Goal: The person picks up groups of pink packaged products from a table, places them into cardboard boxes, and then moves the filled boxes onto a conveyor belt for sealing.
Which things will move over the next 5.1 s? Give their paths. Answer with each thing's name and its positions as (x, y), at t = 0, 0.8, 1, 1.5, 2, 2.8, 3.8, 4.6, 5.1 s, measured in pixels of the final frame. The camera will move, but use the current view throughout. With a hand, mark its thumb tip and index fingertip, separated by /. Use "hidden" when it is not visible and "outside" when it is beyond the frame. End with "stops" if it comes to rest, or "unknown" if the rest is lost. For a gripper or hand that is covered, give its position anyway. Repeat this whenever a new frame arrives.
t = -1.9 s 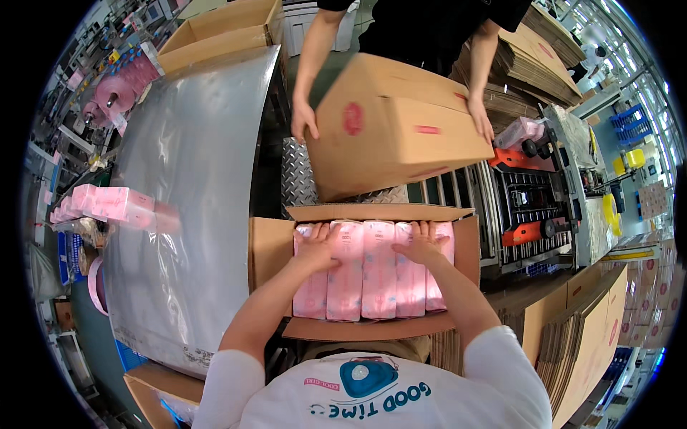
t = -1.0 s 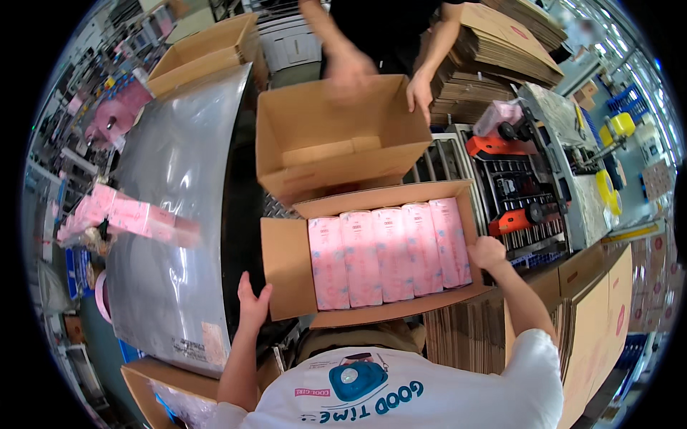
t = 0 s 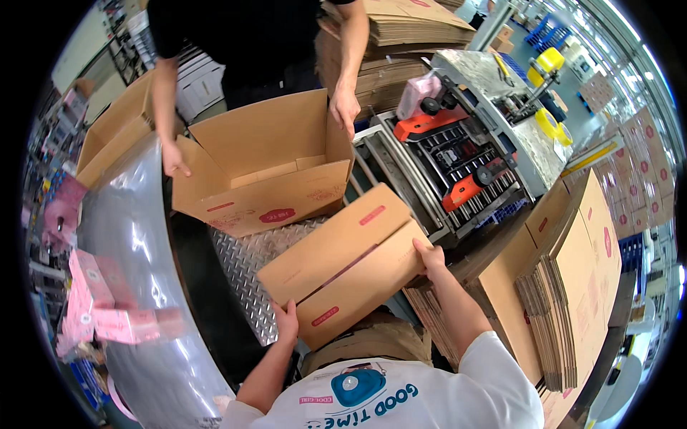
brown cardboard box: (346, 265) (408, 155) (419, 147) (455, 147) (455, 147) hidden hidden hidden hidden
brown cardboard box: (585, 268) (585, 268) (585, 268) (585, 268) (583, 280) (590, 252) (311, 263) (320, 278) (302, 281)
left hand: (291, 299)/(274, 292) (333, 197)/(319, 192) (345, 182)/(330, 179) (386, 245)/(381, 242) (272, 304)/(269, 305) (283, 323)/(264, 294) (271, 356)/(266, 354) (278, 253)/(257, 229) (250, 314)/(223, 290)
right hand: (415, 240)/(428, 245) (385, 167)/(393, 146) (402, 159)/(409, 141) (454, 189)/(448, 174) (542, 282)/(559, 254) unknown

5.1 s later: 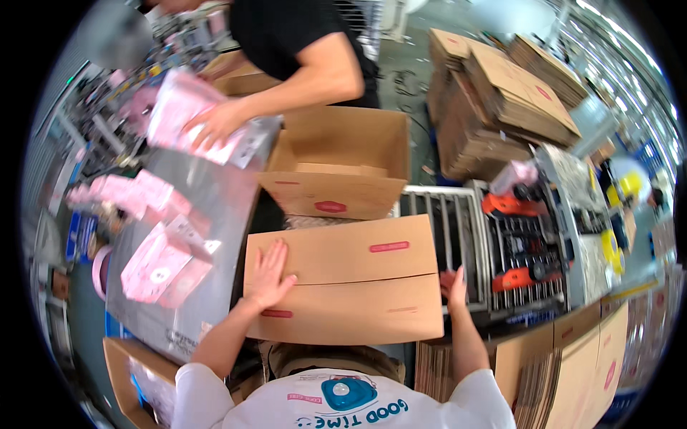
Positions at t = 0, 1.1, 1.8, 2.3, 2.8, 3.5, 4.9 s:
brown cardboard box: (343, 281) (361, 284) (335, 288) (331, 276) stops
row of pink tissue packs: (159, 263) (159, 263) (159, 263) (166, 255) (157, 247) (147, 254) (349, 286)
left hand: (290, 278)/(280, 247) (265, 294)/(270, 298) (246, 353)/(257, 360) (149, 285)/(137, 257) (134, 275)/(135, 270) (118, 290)/(126, 290) (223, 308)/(224, 300)
right hand: (457, 269)/(444, 273) (462, 272)/(465, 265) (405, 254)/(408, 255) (216, 240)/(198, 205) (157, 237)/(162, 222) (156, 204)/(163, 177) (374, 296)/(392, 263)

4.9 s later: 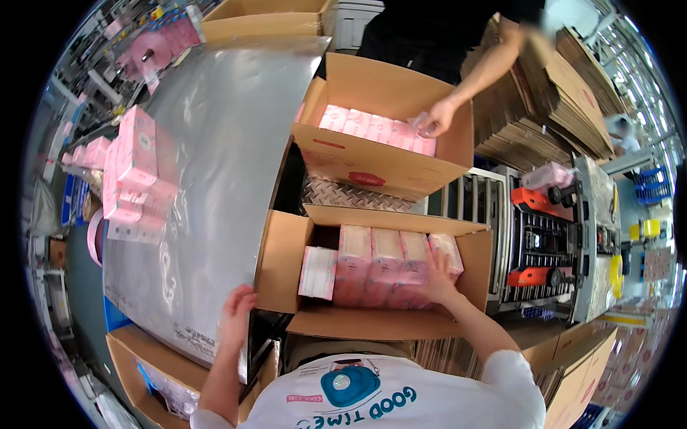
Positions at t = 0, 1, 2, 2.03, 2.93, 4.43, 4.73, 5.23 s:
row of pink tissue packs: (381, 268) (363, 279) (355, 266) stops
row of pink tissue packs: hidden hidden hidden hidden (70, 195) (85, 180) (105, 175) (95, 288)
left hand: (245, 298)/(245, 287) (211, 367)/(214, 361) (161, 384)/(167, 383) (161, 380)/(167, 378) (344, 290)/(345, 274) (119, 155)/(112, 154) (149, 140)/(143, 137) (174, 305)/(163, 293)
right hand: (410, 285)/(432, 251) (340, 263)/(342, 235) (294, 266)/(288, 258) (287, 274)/(280, 265) (416, 245)/(411, 246) (239, 260)/(231, 238) (242, 258)/(233, 238) (225, 237)/(217, 222)

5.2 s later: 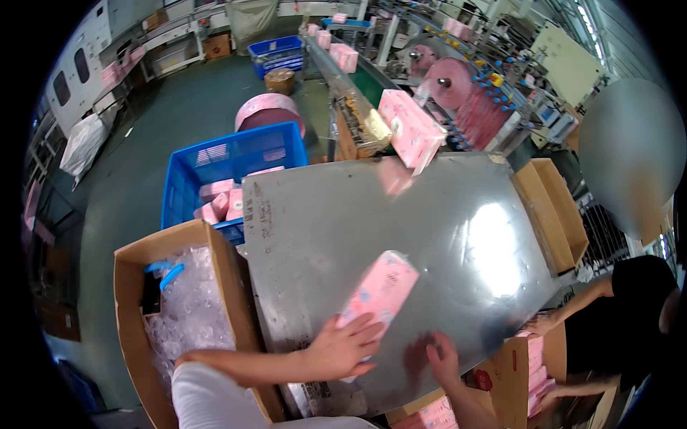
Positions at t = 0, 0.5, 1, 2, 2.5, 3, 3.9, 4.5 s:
row of pink tissue packs: (376, 300) (320, 263) (313, 286) (317, 281) (305, 282) (341, 283) (380, 289) (415, 360)
left hand: (369, 365)/(373, 347) (355, 329)/(357, 299) (359, 293)/(344, 257) (357, 286)/(341, 245) (360, 291)/(344, 250) (338, 293)/(323, 255) (292, 273)/(296, 278) (318, 295)/(336, 284)
right hand: (428, 350)/(435, 334) (445, 202)/(458, 178) (371, 319)/(380, 273) (419, 273)/(424, 252) (444, 161)/(448, 140) (423, 303)/(437, 271) (459, 275)/(454, 280) (446, 418)/(456, 402)

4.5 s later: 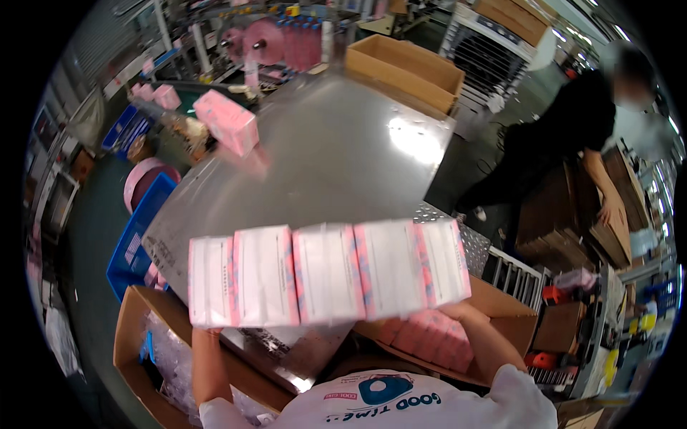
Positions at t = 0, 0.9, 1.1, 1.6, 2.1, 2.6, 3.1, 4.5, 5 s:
brown cardboard box: (451, 332) (451, 332) (451, 332) (451, 332) (476, 347) (494, 341) (488, 332) (576, 328) (576, 328)
brown cardboard box: hidden outside outside outside outside outside outside outside (567, 424)
row of pink tissue packs: (327, 273) (465, 328) (451, 330) (449, 336) (473, 348) (493, 328) hidden hidden hidden
left hand: (201, 273)/(214, 258) (434, 317)/(432, 287) (439, 313)/(447, 291) (383, 324)/(378, 306) (428, 338)/(415, 316) (487, 306)/(487, 299) (434, 327)/(418, 306) (407, 315)/(400, 310) (396, 253)/(382, 241)
right hand: (422, 307)/(423, 286) (492, 358)/(524, 336) (476, 320)/(494, 310) (513, 358)/(521, 354) (515, 374)/(516, 374) (496, 365)/(519, 341) (516, 346)/(526, 356) outside unknown

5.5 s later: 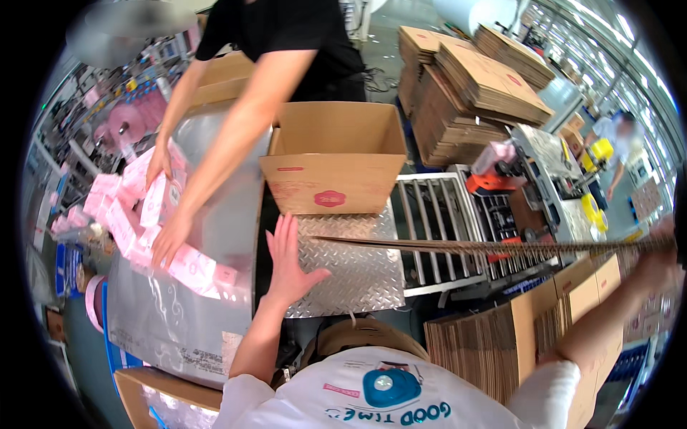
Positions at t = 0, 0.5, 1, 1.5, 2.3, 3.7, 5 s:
brown cardboard box: (501, 275) (402, 238) (420, 239) (419, 251) (446, 250) (373, 246) (274, 273)
left hand: (317, 261)/(288, 222) (338, 255)/(339, 224) (364, 310)/(349, 311) (391, 280)/(395, 267) (357, 245)/(341, 224) (300, 286)/(296, 285) (207, 261)/(187, 243)

